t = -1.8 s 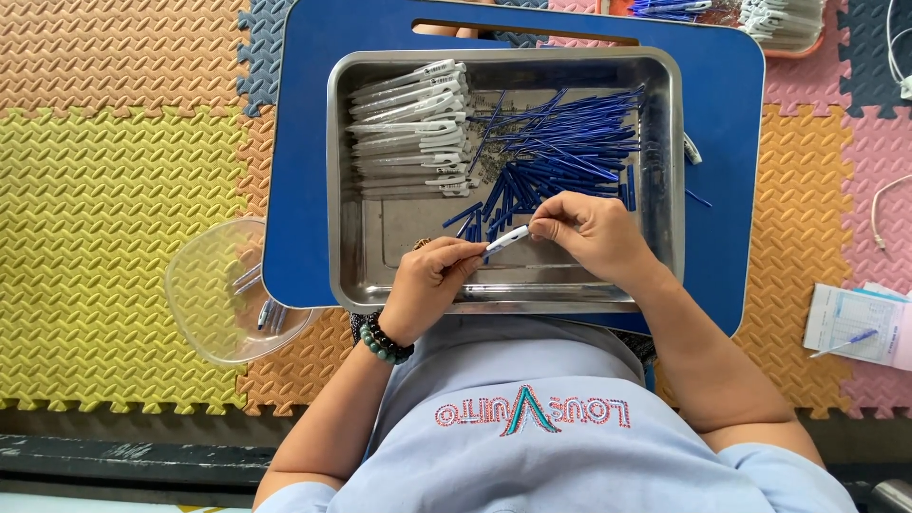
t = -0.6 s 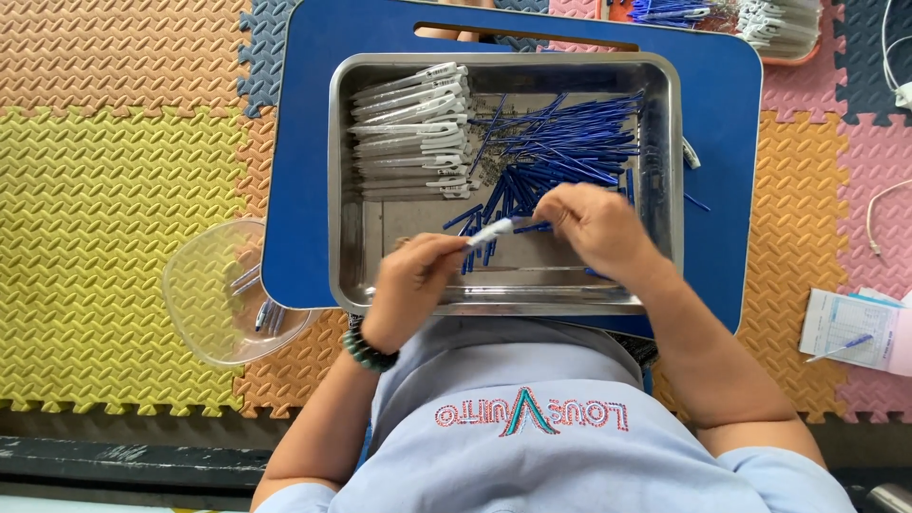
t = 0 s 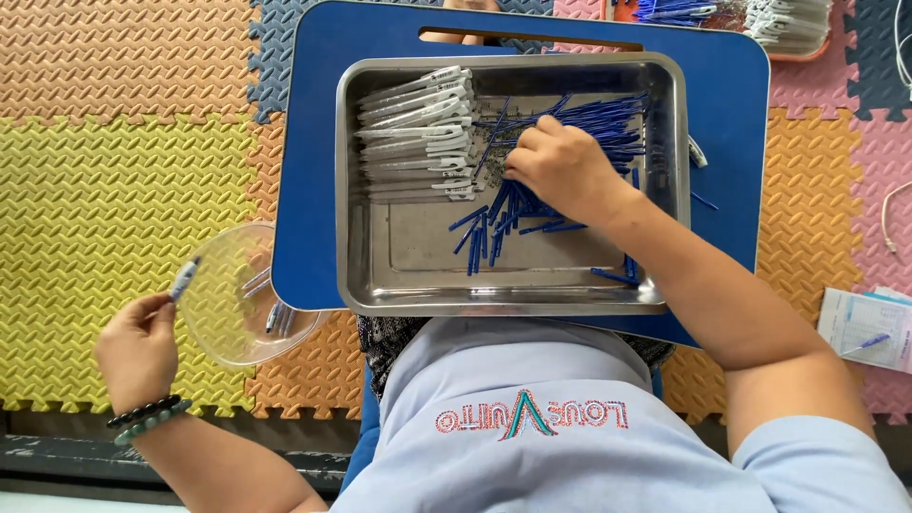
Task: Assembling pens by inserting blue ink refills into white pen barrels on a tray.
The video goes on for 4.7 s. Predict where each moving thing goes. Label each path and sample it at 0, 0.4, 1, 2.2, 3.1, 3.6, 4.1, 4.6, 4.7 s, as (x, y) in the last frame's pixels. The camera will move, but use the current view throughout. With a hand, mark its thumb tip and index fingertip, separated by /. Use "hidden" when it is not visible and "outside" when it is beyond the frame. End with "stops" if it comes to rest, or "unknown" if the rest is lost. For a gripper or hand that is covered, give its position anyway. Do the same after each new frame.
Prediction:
white pen barrel: hidden hidden (432, 204) (479, 236) (465, 232) (467, 224) (475, 235) (466, 229) (464, 228)
blue ink refill: hidden hidden hidden hidden (570, 160) (547, 197) (555, 190) hidden hidden
small metal spring: hidden hidden (529, 191) (522, 214) hidden hidden hidden hidden hidden
left hand: (171, 311)/(172, 302) (312, 201)/(316, 183) (424, 213)/(421, 204) (461, 247)/(469, 233) (455, 247)/(460, 231) (453, 244)/(461, 226) (463, 249)/(471, 235) (454, 248)/(462, 229) (454, 247)/(460, 228)
right hand: (509, 170)/(521, 168) (514, 179)/(519, 173) (542, 195)/(539, 187) (531, 212)/(527, 211) (592, 172)/(595, 166) (559, 196)/(557, 197) (572, 177)/(564, 180) (575, 191)/(577, 187) (572, 208)/(574, 203)

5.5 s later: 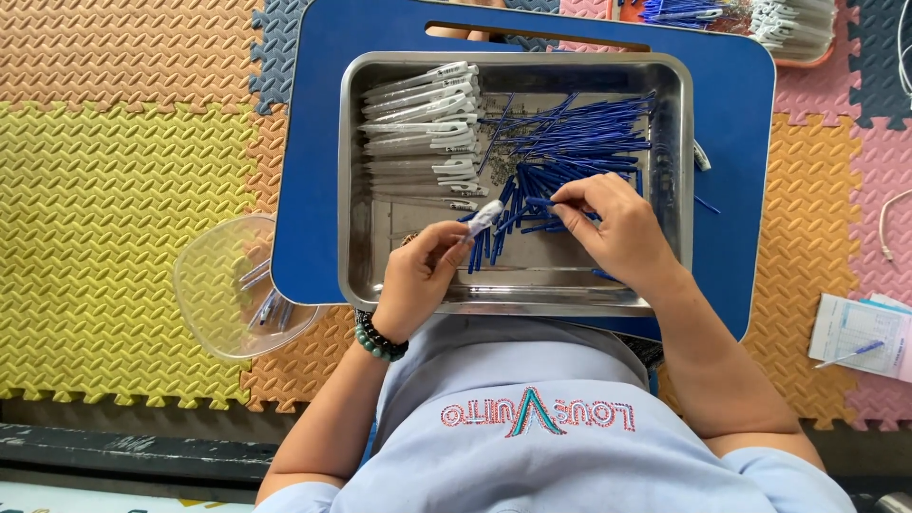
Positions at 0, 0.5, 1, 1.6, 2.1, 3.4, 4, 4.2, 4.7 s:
white pen barrel: (472, 229) (482, 240) (484, 240) (484, 235) (488, 240) (491, 243) (481, 237) (309, 198) (240, 308)
short blue pen plunger: (547, 202) (541, 225) (549, 201) (546, 204) (540, 217) hidden hidden hidden hidden
left hand: (460, 247)/(464, 230) (468, 249)/(476, 233) (469, 253)/(479, 236) (468, 251)/(478, 237) (472, 253)/(477, 243) (473, 255)/(478, 247) (460, 251)/(470, 240) (302, 219)/(304, 201) (208, 269)/(193, 259)
right hand: (557, 205)/(555, 204) (534, 233)/(538, 224) (554, 200)/(551, 186) (555, 206)/(550, 187) (550, 208)/(560, 198) (537, 221)/(532, 226) (533, 223)/(527, 207) (548, 180)/(547, 173) (523, 155)/(529, 162)

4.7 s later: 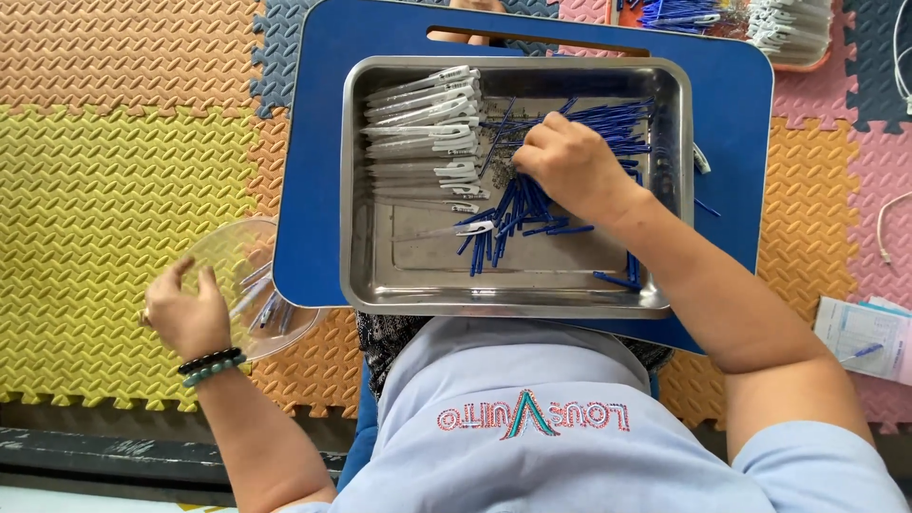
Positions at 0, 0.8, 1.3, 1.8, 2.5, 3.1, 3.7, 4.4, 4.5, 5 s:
white pen barrel: (456, 231) (450, 228) (460, 223) (461, 224) (467, 234) (475, 239) (466, 234) (460, 223) (462, 223) (465, 229)
small metal spring: hidden hidden hidden (531, 169) (542, 174) (512, 213) hidden hidden hidden hidden
left hand: (210, 270)/(195, 261) (434, 238)/(439, 229) (451, 245)/(457, 227) (451, 245)/(457, 227) (457, 252)/(466, 235) (459, 254)/(474, 238) (453, 249)/(463, 232) (450, 245)/(458, 225) (450, 244)/(458, 225) (453, 249)/(464, 229)
right hand: (524, 157)/(530, 164) (524, 164)/(533, 173) (522, 179)/(533, 174) (530, 165)/(531, 163) (549, 176)/(550, 167) (517, 213)/(520, 202) (537, 157)/(530, 153) (564, 136)/(566, 137) (562, 148)/(561, 150) (571, 154)/(567, 155)

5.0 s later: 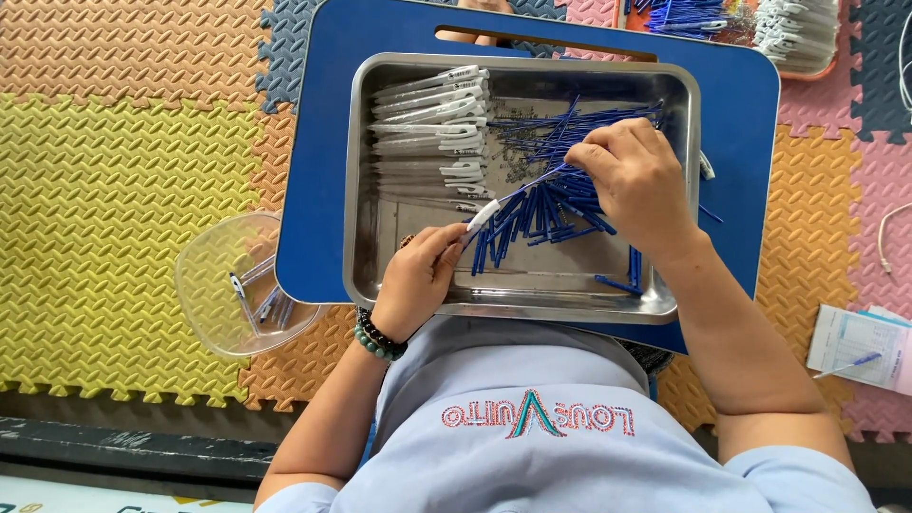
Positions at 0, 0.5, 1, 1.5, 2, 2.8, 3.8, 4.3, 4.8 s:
white pen barrel: (469, 228) (472, 237) (470, 233) (477, 238) (481, 239) (489, 246) (492, 247) (494, 249) (253, 225)
short blue pen plunger: hidden hidden (586, 209) (529, 216) (541, 213) (532, 231) hidden hidden hidden
left hand: (456, 247)/(467, 228) (458, 249)/(470, 233) (457, 248)/(468, 234) (460, 253)/(476, 235) (463, 256)/(479, 237) (465, 257)/(479, 248) (468, 259)/(480, 249) (469, 262)/(480, 252) (247, 248)/(249, 231)
right hand: (576, 156)/(572, 157) (559, 181)/(553, 182) (593, 210)/(594, 198) (528, 221)/(527, 216) (533, 219)/(523, 188) (531, 228)/(531, 226) (525, 221)/(542, 243) (525, 211)/(545, 253) (586, 180)/(589, 176)

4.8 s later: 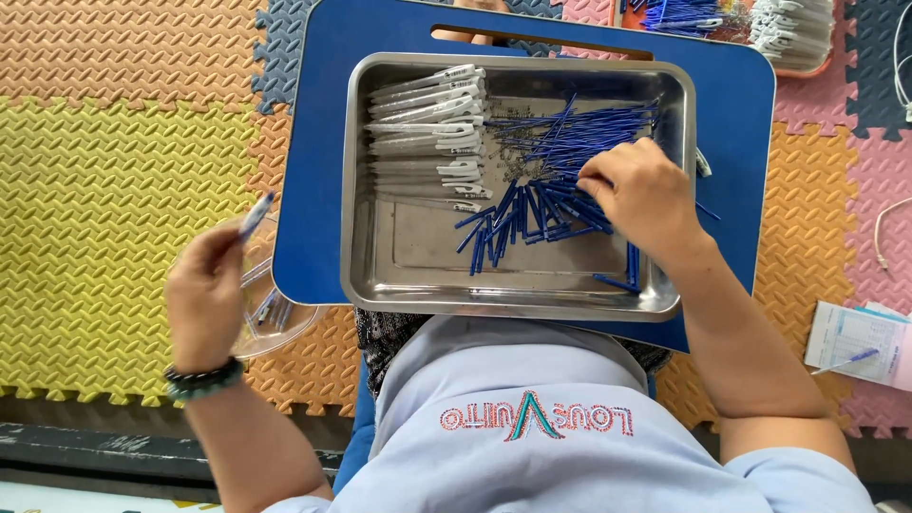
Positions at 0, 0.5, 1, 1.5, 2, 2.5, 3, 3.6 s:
white pen barrel: (248, 227) (261, 269) (273, 311) stops
white pen barrel: (447, 205) (447, 205) (445, 216) (484, 237) (492, 245) (472, 231) stops
blue ink refill: hidden hidden hidden hidden hidden hidden (588, 172) (551, 199)
left hand: (243, 251)/(244, 234) (285, 209)/(290, 195) (424, 227)/(425, 212) (471, 244)/(478, 230) (476, 254)/(485, 242) (457, 244)/(471, 232) stops
right hand: (583, 179)/(586, 175) (557, 219)/(560, 207) (567, 202)/(566, 191) (540, 214)/(537, 209) (532, 227)/(524, 225) (611, 172)/(611, 163) (610, 176)/(615, 171) (597, 196)/(589, 189)

